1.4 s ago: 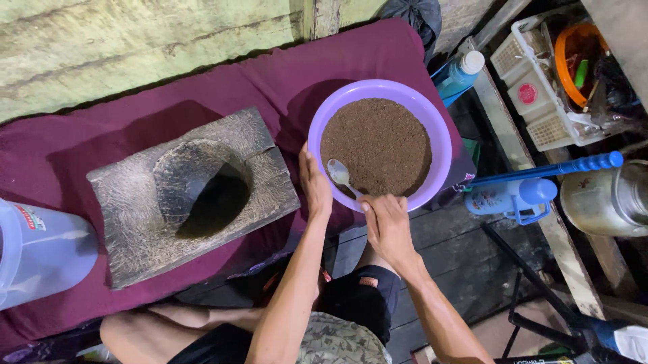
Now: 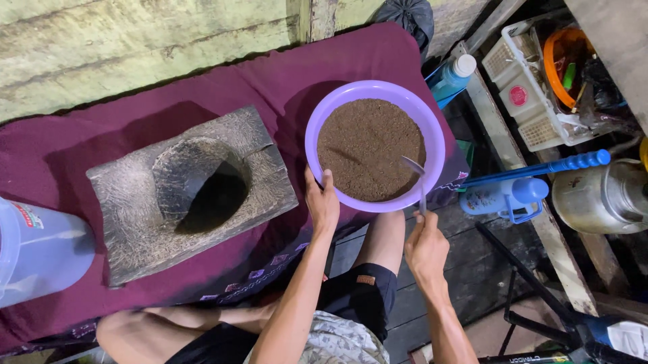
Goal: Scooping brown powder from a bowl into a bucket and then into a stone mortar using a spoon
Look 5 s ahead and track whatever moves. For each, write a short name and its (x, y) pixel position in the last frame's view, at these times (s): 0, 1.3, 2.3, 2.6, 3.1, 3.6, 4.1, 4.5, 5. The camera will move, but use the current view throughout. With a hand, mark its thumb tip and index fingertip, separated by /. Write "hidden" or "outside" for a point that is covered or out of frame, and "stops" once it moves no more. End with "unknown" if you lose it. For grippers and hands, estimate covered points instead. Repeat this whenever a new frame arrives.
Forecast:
metal spoon: (420, 180) (410, 186) (438, 152) (387, 170) (372, 172) (385, 168) (379, 169) (321, 129) (321, 129)
left hand: (325, 172)/(311, 162) (327, 168)/(312, 165) (333, 180)/(312, 166) (327, 169)/(309, 157) (334, 189)/(321, 175) (337, 216)/(339, 192) (298, 195)/(302, 173) (82, 175)/(101, 139) (109, 168)/(136, 125)
right hand: (421, 220)/(418, 217) (420, 230)/(413, 226) (437, 203)/(418, 207) (412, 197)/(404, 209) (402, 182)/(399, 199) (410, 173)/(410, 188) (395, 182)/(430, 188) (231, 176)/(262, 148) (115, 175)/(110, 116)

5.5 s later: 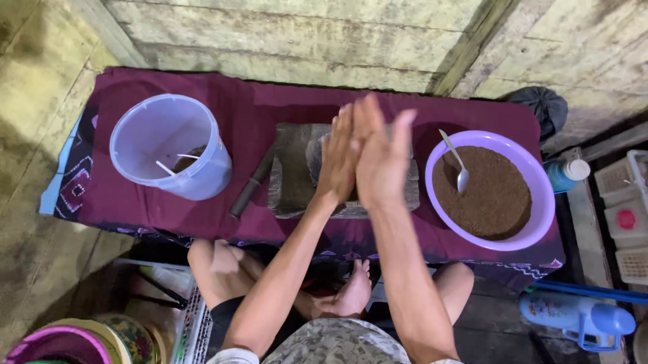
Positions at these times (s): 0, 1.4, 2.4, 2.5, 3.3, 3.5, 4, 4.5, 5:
translucent blue plastic bucket: (170, 147) (170, 147) (170, 147) (170, 147) (170, 147) (170, 147) (174, 144) (176, 162) (176, 165)
left hand: (334, 127)/(335, 101) (355, 79)/(343, 43) (394, 159)/(386, 117) (391, 169)/(383, 126) (259, 180)/(260, 139) (149, 174)/(158, 158) (132, 163)/(100, 151) (118, 180)/(99, 161) (119, 172)/(102, 153)
right hand: (419, 121)/(376, 91) (382, 130)/(354, 100) (398, 126)/(390, 92) (400, 129)/(392, 92) (271, 123)/(269, 89) (192, 77)/(200, 64) (173, 171)/(172, 176) (189, 165)/(194, 159) (192, 166)/(198, 165)

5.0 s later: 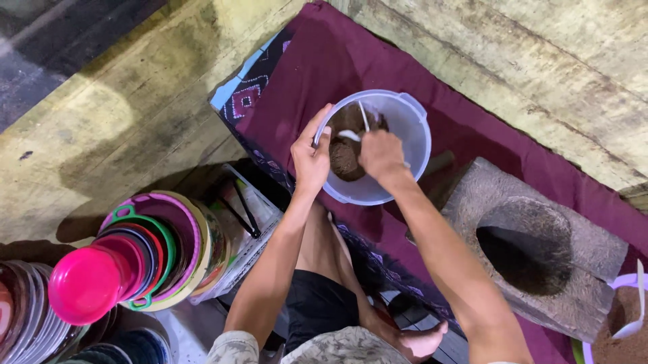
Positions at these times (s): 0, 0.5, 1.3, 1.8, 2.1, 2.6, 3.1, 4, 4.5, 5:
white plastic spoon: (351, 136) (348, 139) (343, 142) (347, 154) (359, 135) (364, 127) (359, 150) (346, 179) (363, 174) (346, 171)
translucent blue plastic bucket: (372, 148) (368, 156) (361, 164) (373, 162) stops
left hand: (327, 129)/(331, 107) (329, 132)/(336, 113) (334, 125)/(349, 106) (345, 125)/(367, 108) (349, 124)/(362, 104) (340, 120)/(350, 100) (339, 119)/(348, 99) (340, 123)/(350, 102) stops
right hand: (368, 148)/(370, 148) (363, 134)/(363, 130) (354, 153)/(347, 148) (359, 162)/(356, 156) (368, 150)/(371, 139) (368, 152)/(375, 138) (367, 164)/(371, 157) (347, 178)/(351, 179) (377, 170)/(383, 172) (355, 168)/(361, 169)

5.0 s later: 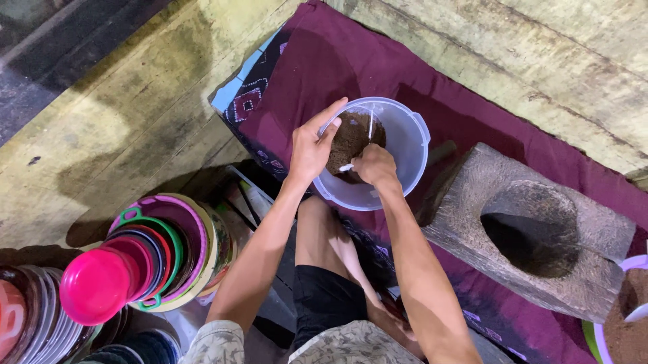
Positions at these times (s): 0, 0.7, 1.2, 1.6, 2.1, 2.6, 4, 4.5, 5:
white plastic spoon: (347, 167) (345, 144) (347, 154) (349, 166) (354, 156) (361, 133) (514, 151) (550, 233) (550, 226)
translucent blue plastic bucket: (369, 154) (366, 152) (365, 148) (366, 142) (364, 121) (362, 126) stops
left hand: (341, 120)/(349, 98) (334, 121)/(342, 98) (331, 119)/(340, 95) (329, 113)/(335, 90) (325, 96)/(325, 78) (322, 90)/(317, 83) (442, 101)/(475, 105) (532, 169)/(547, 175) (536, 177)/(544, 177)
right hand: (356, 163)/(363, 163) (359, 148)/(360, 148) (353, 168)/(357, 159) (354, 169)/(358, 169) (361, 153)/(367, 154) (378, 132)/(374, 133) (543, 159)/(527, 157) (580, 245)/(569, 240) (577, 250)/(565, 239)

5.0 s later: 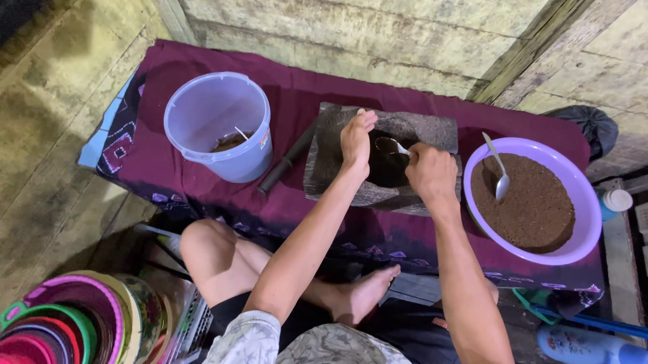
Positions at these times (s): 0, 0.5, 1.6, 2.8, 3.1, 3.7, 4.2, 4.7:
left hand: (363, 111)/(374, 111) (360, 107)/(374, 110) (359, 106)/(376, 110) (357, 106)/(373, 108) (358, 106)/(374, 108) (359, 107)/(373, 107) (381, 119)/(382, 117) (375, 129)/(379, 114)
right hand: (417, 156)/(410, 152) (413, 158)/(409, 156) (414, 158)/(410, 155) (412, 157)/(405, 151) (415, 158)/(405, 153) (412, 155)/(405, 152) (408, 154)/(406, 152) (405, 149)/(403, 148)

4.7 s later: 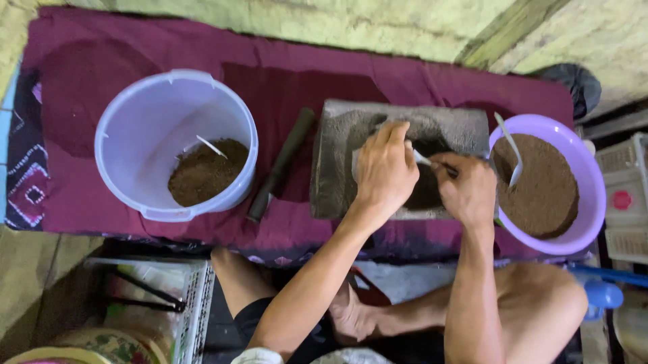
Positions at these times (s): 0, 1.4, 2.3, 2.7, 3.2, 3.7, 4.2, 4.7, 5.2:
white plastic spoon: (419, 158) (382, 121) (206, 138) (209, 159) (213, 178) (218, 180) (216, 198) (191, 186) (204, 184)
translucent blue plastic bucket: (177, 146) (177, 146) (209, 156) (223, 183) (217, 188) (214, 184) (199, 168) (165, 143) (189, 148)
left hand: (406, 147)/(408, 125) (165, 160)/(130, 139) (140, 176)/(118, 149) (167, 181)/(149, 153) (152, 191)/(137, 166) (149, 183)/(132, 163) (136, 163)/(116, 142) (98, 140)/(68, 116) (125, 143)/(106, 127)
right hand: (435, 162)/(431, 158) (418, 143)/(410, 135) (245, 138)/(234, 135) (225, 154)/(213, 136) (245, 189)/(227, 176) (238, 192)/(231, 180) (227, 205)/(226, 193) (198, 186)/(200, 182) (200, 180)/(210, 180)

